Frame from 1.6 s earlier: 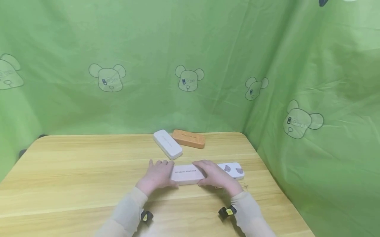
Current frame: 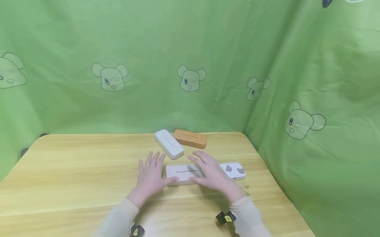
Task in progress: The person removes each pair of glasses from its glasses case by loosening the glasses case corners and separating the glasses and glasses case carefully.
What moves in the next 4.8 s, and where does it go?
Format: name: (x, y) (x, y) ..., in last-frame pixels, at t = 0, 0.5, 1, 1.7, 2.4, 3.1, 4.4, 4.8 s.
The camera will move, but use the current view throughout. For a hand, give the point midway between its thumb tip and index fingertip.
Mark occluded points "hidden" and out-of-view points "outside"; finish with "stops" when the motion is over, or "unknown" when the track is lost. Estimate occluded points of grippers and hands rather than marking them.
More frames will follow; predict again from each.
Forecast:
left hand: (180, 165) (183, 172) stops
right hand: (198, 166) (195, 171) (195, 173) (196, 171) (197, 165) (196, 163) (196, 154) (198, 152)

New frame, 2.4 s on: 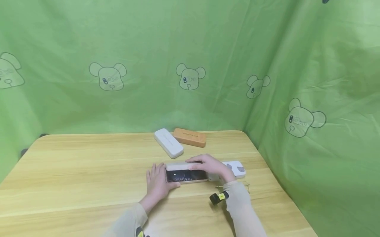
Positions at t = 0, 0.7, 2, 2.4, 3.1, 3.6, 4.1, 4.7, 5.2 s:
right hand: (196, 164) (196, 162) (196, 153) (198, 151) (201, 152) (197, 164) (193, 171) stops

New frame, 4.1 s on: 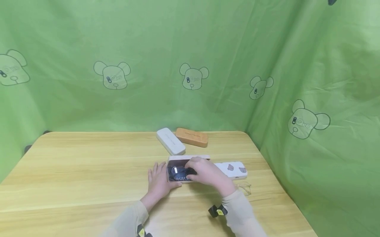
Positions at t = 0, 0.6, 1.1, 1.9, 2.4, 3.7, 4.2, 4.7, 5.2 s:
black-framed glasses: (185, 172) (184, 172) (184, 172) (184, 173) (185, 173) (188, 172) (192, 175) (197, 182) (198, 188)
right hand: (196, 171) (195, 172) (196, 171) (198, 168) (198, 167) (200, 166) (205, 169) (211, 174) (209, 178)

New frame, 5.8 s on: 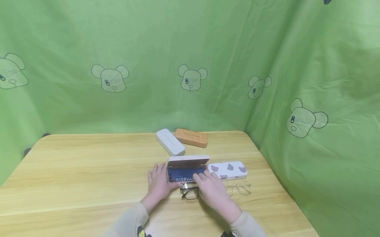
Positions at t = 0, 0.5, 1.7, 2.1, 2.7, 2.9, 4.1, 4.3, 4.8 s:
right hand: (208, 181) (206, 181) (206, 183) (208, 182) (212, 175) (211, 172) (199, 153) (198, 152) (197, 151)

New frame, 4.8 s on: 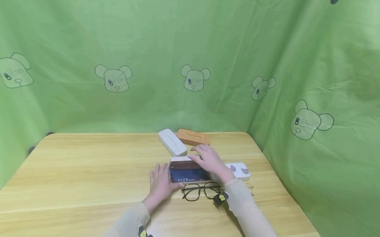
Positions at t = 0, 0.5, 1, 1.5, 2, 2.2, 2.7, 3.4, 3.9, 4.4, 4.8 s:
right hand: (199, 152) (198, 153) (199, 156) (199, 160) (199, 163) (199, 163) (198, 167) (199, 169) (199, 171) stops

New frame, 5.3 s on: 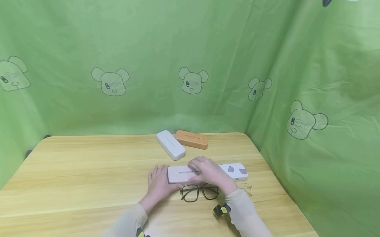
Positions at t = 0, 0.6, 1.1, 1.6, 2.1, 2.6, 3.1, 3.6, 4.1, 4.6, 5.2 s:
left hand: (184, 174) (184, 171) (181, 159) (185, 145) (192, 136) stops
right hand: (198, 172) (202, 163) (206, 157) (209, 141) (209, 136) (211, 138) (211, 141) (211, 141) (213, 140) stops

